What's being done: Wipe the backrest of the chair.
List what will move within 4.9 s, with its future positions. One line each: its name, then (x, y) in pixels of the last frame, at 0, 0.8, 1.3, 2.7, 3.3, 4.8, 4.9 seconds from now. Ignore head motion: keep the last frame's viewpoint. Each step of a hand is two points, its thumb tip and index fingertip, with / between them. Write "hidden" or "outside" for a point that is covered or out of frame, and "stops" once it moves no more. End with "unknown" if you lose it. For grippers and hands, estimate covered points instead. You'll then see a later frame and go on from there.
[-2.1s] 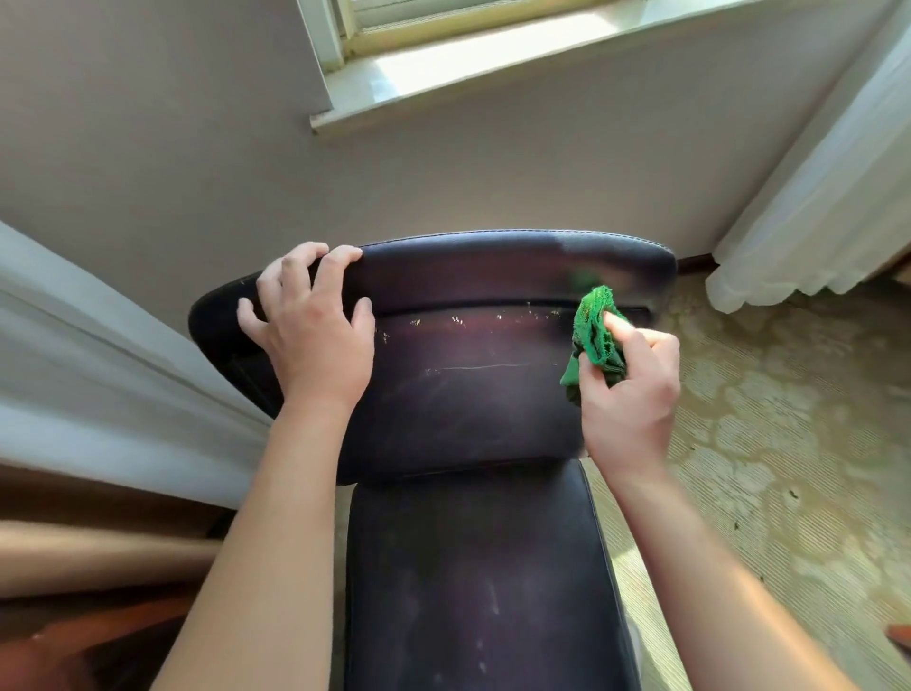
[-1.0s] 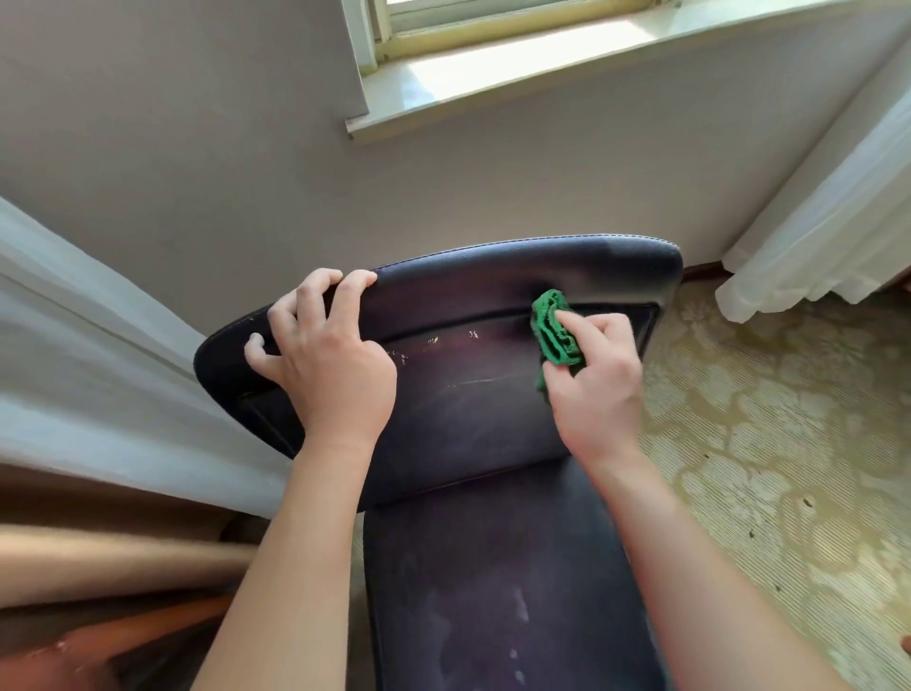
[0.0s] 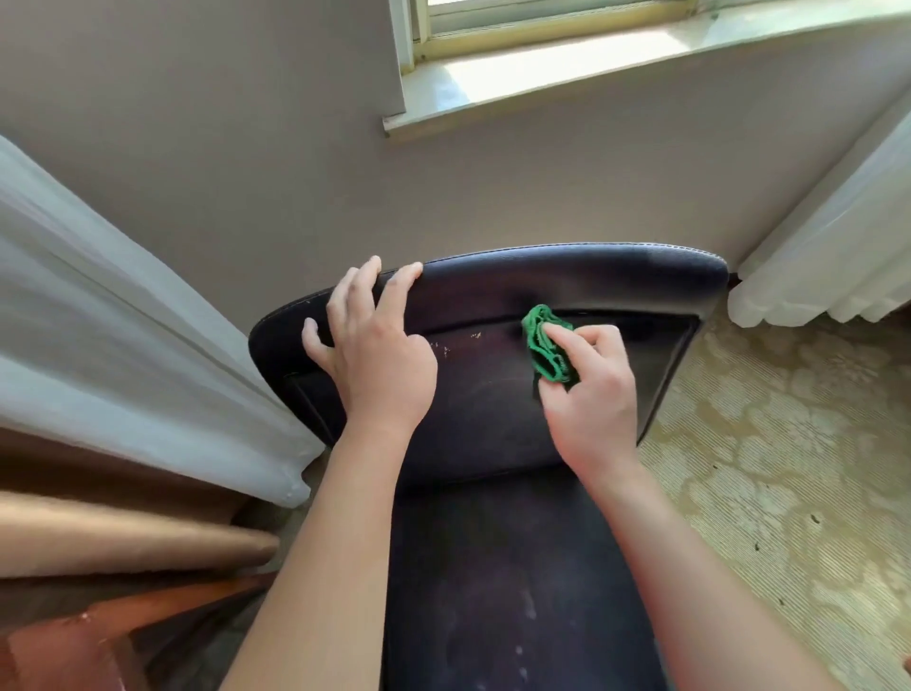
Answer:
green cloth: (545, 345) (447, 352) (482, 339) (328, 408) (514, 413) (460, 393) (427, 404)
black leather swivel chair: (492, 442) (481, 442) (459, 438) (447, 457) (469, 456) (457, 460) (452, 459)
left hand: (396, 348)/(412, 267) (304, 367)/(303, 291) (293, 395)/(273, 310) (289, 437)/(254, 354) (335, 414)/(269, 367) (317, 424)/(278, 391) (311, 431)/(272, 398)
right hand: (546, 372)/(543, 324) (466, 379)/(446, 332) (494, 368)/(486, 318) (365, 410)/(330, 401) (516, 434)/(514, 393) (465, 418)/(467, 377) (436, 428)/(426, 388)

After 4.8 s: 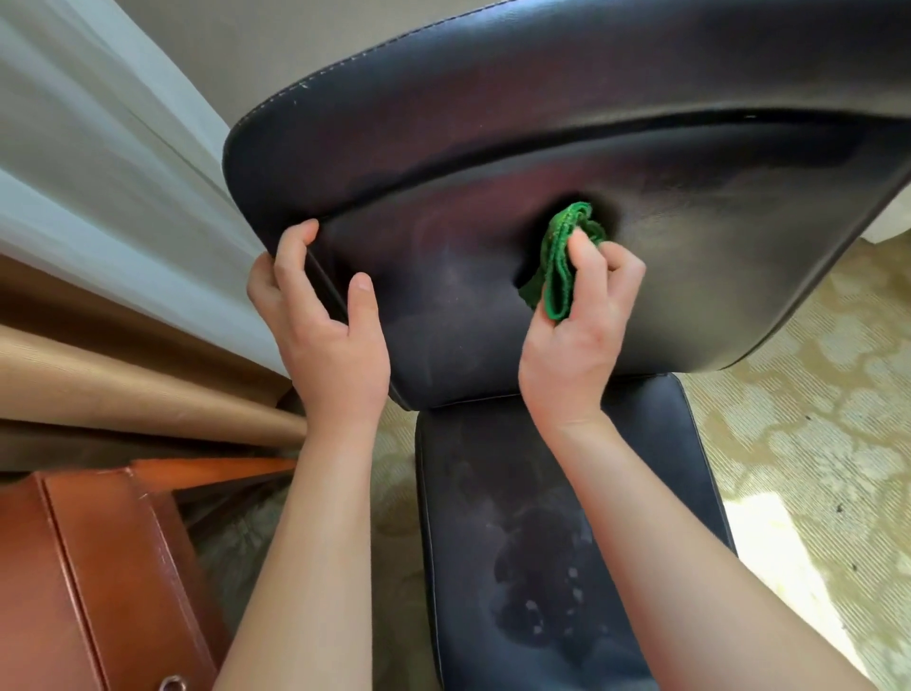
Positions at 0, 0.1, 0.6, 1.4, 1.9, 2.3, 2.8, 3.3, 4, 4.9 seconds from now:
green cloth: (561, 259) (512, 271) (475, 261) (604, 343) (679, 335) (467, 348) (439, 329) (548, 345) (688, 368) (591, 373)
left hand: (361, 278)/(310, 224) (353, 287)/(302, 233) (354, 289)/(303, 235) (386, 340)/(307, 278) (397, 358)/(342, 335) (383, 364)/(340, 332) (391, 355)/(359, 321) (408, 362)/(365, 334) (432, 361)/(361, 333) (429, 357)/(358, 330)
right hand: (563, 297)/(576, 235) (520, 307)/(514, 246) (504, 292)/(474, 233) (611, 365)/(619, 318) (666, 348)/(708, 314) (472, 369)/(469, 329) (456, 342)/(435, 306) (542, 365)/(566, 328) (672, 374)/(713, 359) (575, 385)/(603, 364)

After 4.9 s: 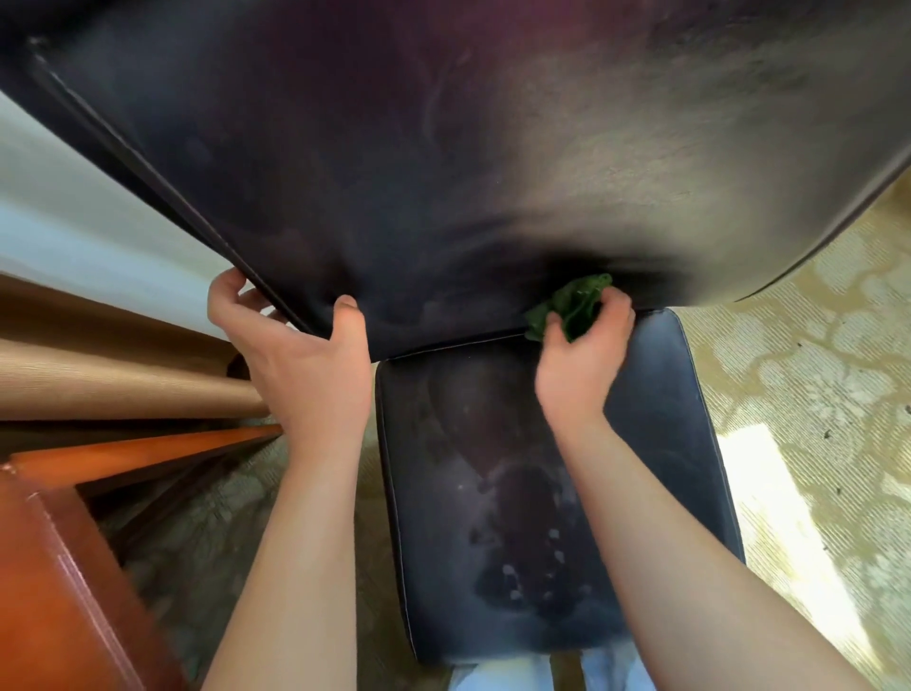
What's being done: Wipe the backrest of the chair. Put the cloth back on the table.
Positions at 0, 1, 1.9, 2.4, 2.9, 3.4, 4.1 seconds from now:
green cloth: (571, 306) (570, 263) (735, 232) (883, 611) hidden outside outside
black leather swivel chair: (520, 292) (519, 284) (594, 285) (605, 297) stops
left hand: (348, 295)/(240, 263) (352, 280)/(222, 222) (518, 273)/(446, 197) (739, 619)/(693, 479) unknown
right hand: (552, 323)/(585, 294) (573, 296)/(580, 235) (733, 257)/(750, 180) outside/(817, 488) unknown

